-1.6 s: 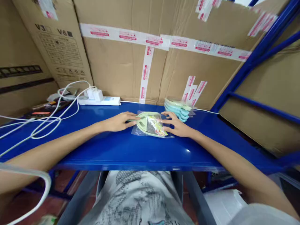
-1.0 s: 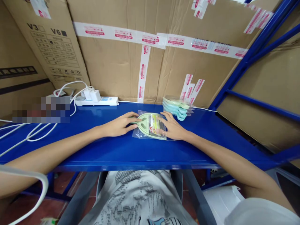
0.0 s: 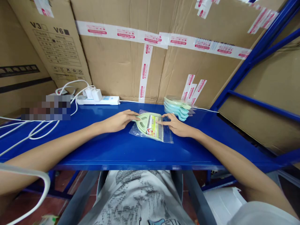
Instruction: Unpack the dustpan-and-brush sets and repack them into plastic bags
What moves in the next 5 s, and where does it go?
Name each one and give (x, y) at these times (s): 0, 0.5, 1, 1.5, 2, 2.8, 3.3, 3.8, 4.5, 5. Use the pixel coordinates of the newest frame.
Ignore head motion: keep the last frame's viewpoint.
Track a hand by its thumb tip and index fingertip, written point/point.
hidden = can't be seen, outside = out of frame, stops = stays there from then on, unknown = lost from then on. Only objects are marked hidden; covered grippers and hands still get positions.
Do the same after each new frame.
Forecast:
green dustpan-and-brush set: (150, 126) (149, 126) (145, 127) (138, 127) (140, 124) (146, 122) (146, 122) (147, 121) stops
clear plastic bag: (152, 128) (150, 128) (146, 130) (139, 131) (140, 128) (146, 124) (146, 123) (147, 122) stops
green and white label card: (153, 126) (151, 126) (146, 127) (138, 128) (144, 125) (147, 124) (147, 122) (148, 122) stops
left hand: (130, 119)/(141, 120) (126, 118)/(140, 121) (134, 119)/(141, 121) (133, 118)/(141, 119) (135, 148)/(146, 136) (135, 128)/(141, 129) (133, 126)/(144, 131) (132, 126)/(144, 132) (132, 129)/(143, 131) (138, 133)/(138, 136)
right hand: (169, 126)/(155, 123) (174, 120)/(163, 121) (171, 129)/(157, 122) (161, 133)/(159, 135) (160, 129)/(159, 131) (161, 126)/(167, 129) (161, 122)/(167, 126) (161, 121)/(164, 125) (160, 121)/(159, 118) (161, 121)/(160, 119)

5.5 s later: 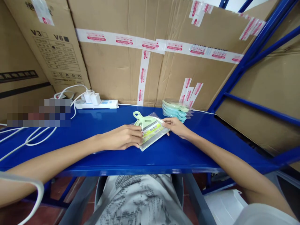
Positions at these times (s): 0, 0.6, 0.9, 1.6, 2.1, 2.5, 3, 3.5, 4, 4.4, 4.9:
green dustpan-and-brush set: (150, 129) (162, 134) (167, 146) (171, 165) (178, 105) (179, 106) (177, 103) stops
clear plastic bag: (152, 131) (162, 136) (169, 150) (178, 171) (182, 102) (181, 105) (177, 102) (174, 103) stops
green and white label card: (151, 131) (167, 135) (173, 146) (178, 158) (181, 98) hidden hidden hidden hidden hidden hidden
left hand: (142, 146)/(140, 149) (139, 140)/(150, 127) (138, 146)/(151, 146) (143, 158)/(151, 156) (157, 109)/(163, 107) (172, 102)/(172, 102) (150, 117)/(155, 108) (129, 118)/(133, 116) (131, 120)/(134, 119) (132, 120)/(135, 120) (136, 124)/(138, 122)
right hand: (160, 124)/(158, 124) (164, 119)/(161, 118) (162, 126)/(158, 127) (155, 138)/(151, 134) (214, 88)/(208, 95) (186, 103)/(184, 101) (180, 107)/(180, 105) (172, 116)/(178, 101) (173, 118)/(175, 101) (172, 118)/(176, 101) (172, 112)/(177, 96)

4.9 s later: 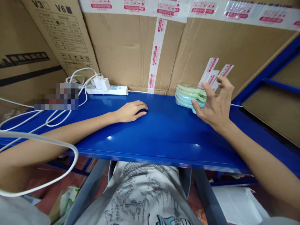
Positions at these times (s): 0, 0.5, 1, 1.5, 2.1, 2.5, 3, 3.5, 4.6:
green dustpan-and-brush set: (191, 91) (191, 91) (191, 91) (191, 91) (191, 91) (191, 91) (192, 91) (191, 91) (166, 111)
green dustpan-and-brush set: (190, 96) (190, 96) (190, 96) (190, 96) (190, 96) (190, 96) (191, 95) (190, 96) (165, 119)
clear plastic bag: (191, 89) (191, 89) (191, 89) (191, 89) (191, 89) (191, 89) (192, 89) (191, 90) (164, 111)
left hand: (147, 113)/(148, 111) (150, 127)/(158, 117) (150, 126)/(157, 118) (150, 127)/(158, 118) (151, 127)/(158, 119) (150, 126)/(158, 118) (150, 126)/(158, 118) (151, 126)/(157, 118) (143, 113)/(147, 112)
right hand: (190, 101)/(200, 80) (172, 125)/(164, 115) (173, 123)/(166, 116) (173, 123)/(166, 116) (173, 123)/(167, 117) (173, 123)/(166, 118) (198, 97)/(205, 89) (199, 96)/(201, 93) (183, 114)/(187, 110)

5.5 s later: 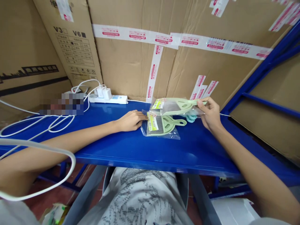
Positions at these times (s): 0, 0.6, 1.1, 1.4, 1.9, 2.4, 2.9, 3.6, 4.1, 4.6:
green dustpan-and-brush set: (176, 106) (175, 116) (173, 117) (171, 120) (174, 119) (172, 120) (167, 120) stops
clear plastic bag: (174, 107) (176, 118) (173, 118) (172, 122) (174, 120) (172, 121) (166, 121) (161, 119) stops
green and white label card: (158, 104) (158, 118) (153, 117) (153, 124) (152, 123) (136, 113) (131, 120) (135, 114) (154, 129) (157, 149)
green and white label card: (152, 122) (152, 122) (152, 122) (152, 122) (149, 126) (134, 114) (126, 121) (140, 108) hidden (156, 152)
left hand: (141, 121)/(148, 121) (138, 117)/(147, 117) (144, 119)/(155, 116) (144, 120)/(151, 120) (141, 119)/(148, 120) (130, 108)/(132, 111) (135, 119)/(136, 112) (144, 106)/(136, 104) (154, 119)/(144, 118) (160, 135)/(152, 123)
right hand: (198, 101)/(200, 103) (194, 104)/(197, 104) (190, 106)/(190, 105) (188, 106)/(188, 105) (190, 104)/(189, 106) (188, 106)/(186, 106) (184, 111)/(180, 109) (180, 116)/(176, 114) (175, 138)/(171, 107) (161, 149)/(152, 137)

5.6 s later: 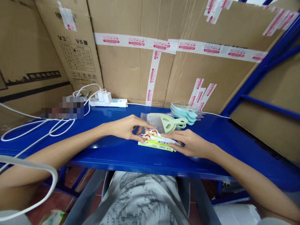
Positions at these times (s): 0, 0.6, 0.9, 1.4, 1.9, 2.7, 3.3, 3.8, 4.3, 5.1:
green dustpan-and-brush set: (163, 122) (163, 122) (163, 122) (163, 122) (163, 122) (163, 122) (160, 124) (156, 124) (152, 124) (151, 122)
green dustpan-and-brush set: (163, 126) (163, 126) (163, 126) (163, 126) (163, 126) (163, 126) (160, 130) (157, 131) (153, 128) (151, 127)
clear plastic bag: (159, 121) (159, 121) (159, 121) (159, 121) (159, 121) (159, 121) (157, 125) (150, 124) (153, 121) (152, 120)
clear plastic bag: (161, 128) (161, 128) (161, 128) (161, 128) (161, 128) (161, 128) (158, 134) (155, 134) (154, 127) (153, 125)
green and white label card: (157, 141) (158, 143) (159, 144) (161, 139) (159, 140) (201, 139) (196, 150) stops
green and white label card: (156, 144) (157, 145) (159, 145) (161, 141) (159, 142) (201, 141) (196, 151) stops
left hand: (145, 143)/(156, 130) (148, 138)/(153, 137) (148, 140)/(152, 139) (152, 135)/(151, 133) (154, 136)/(154, 135) (150, 120)/(148, 124) (146, 122)/(146, 123) (149, 140)/(159, 134) (137, 125)/(146, 123) (141, 129)/(143, 121)
right hand: (170, 144)/(159, 136) (170, 143)/(160, 142) (172, 143)/(162, 141) (167, 145)/(168, 142) (164, 146)/(163, 143) (197, 143)/(201, 140) (177, 123)/(179, 125) (175, 123)/(172, 121) (174, 130)/(169, 129) (169, 131)/(168, 131)

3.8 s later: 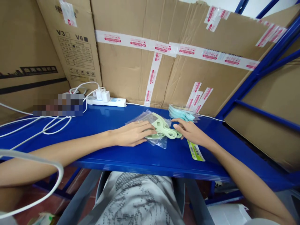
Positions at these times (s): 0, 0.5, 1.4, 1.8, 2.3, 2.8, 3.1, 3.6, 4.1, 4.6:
green dustpan-and-brush set: (157, 125) (152, 124) (151, 122) (152, 118) (154, 113) (156, 116) (162, 116) (160, 121) (156, 125) (155, 125)
green dustpan-and-brush set: (156, 131) (152, 129) (151, 128) (152, 122) (153, 118) (155, 120) (161, 121) (159, 126) (156, 132) (155, 132)
clear plastic bag: (151, 124) (153, 122) (153, 120) (154, 117) (153, 111) (154, 110) (158, 108) (165, 94) (183, 66) (153, 90)
clear plastic bag: (154, 134) (153, 127) (153, 126) (154, 121) (153, 115) (154, 114) (158, 113) (165, 100) (181, 72) (154, 95)
left hand: (147, 140)/(158, 135) (135, 125)/(144, 123) (139, 129)/(141, 121) unknown
right hand: (173, 124)/(170, 122) (172, 131)/(167, 130) (167, 132)/(166, 132) (167, 125)/(168, 124) (170, 103)/(172, 106) (169, 103)/(171, 104) (171, 99)/(173, 101) (188, 77)/(193, 85) (205, 66)/(217, 58) (187, 85)/(184, 87)

